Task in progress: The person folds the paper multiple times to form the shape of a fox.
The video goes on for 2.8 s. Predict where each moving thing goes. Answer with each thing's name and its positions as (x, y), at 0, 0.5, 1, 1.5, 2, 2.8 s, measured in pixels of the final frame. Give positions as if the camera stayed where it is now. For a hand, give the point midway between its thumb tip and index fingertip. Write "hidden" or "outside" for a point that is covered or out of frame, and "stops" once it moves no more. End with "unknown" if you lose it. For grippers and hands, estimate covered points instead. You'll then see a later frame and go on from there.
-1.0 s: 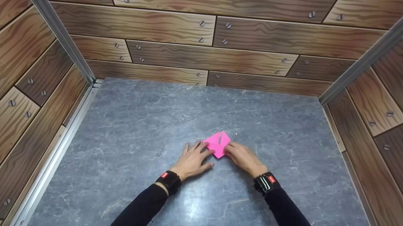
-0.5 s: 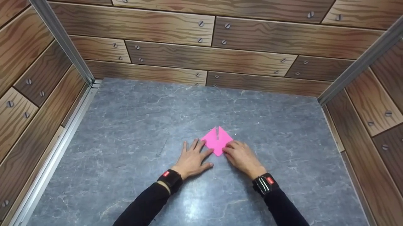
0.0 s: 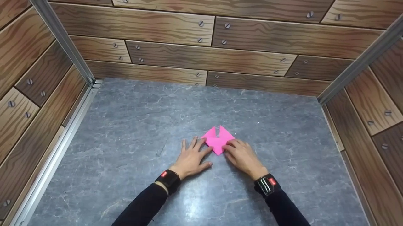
left hand: (218, 157) (218, 153) (221, 149) (221, 153) (214, 147) (203, 140)

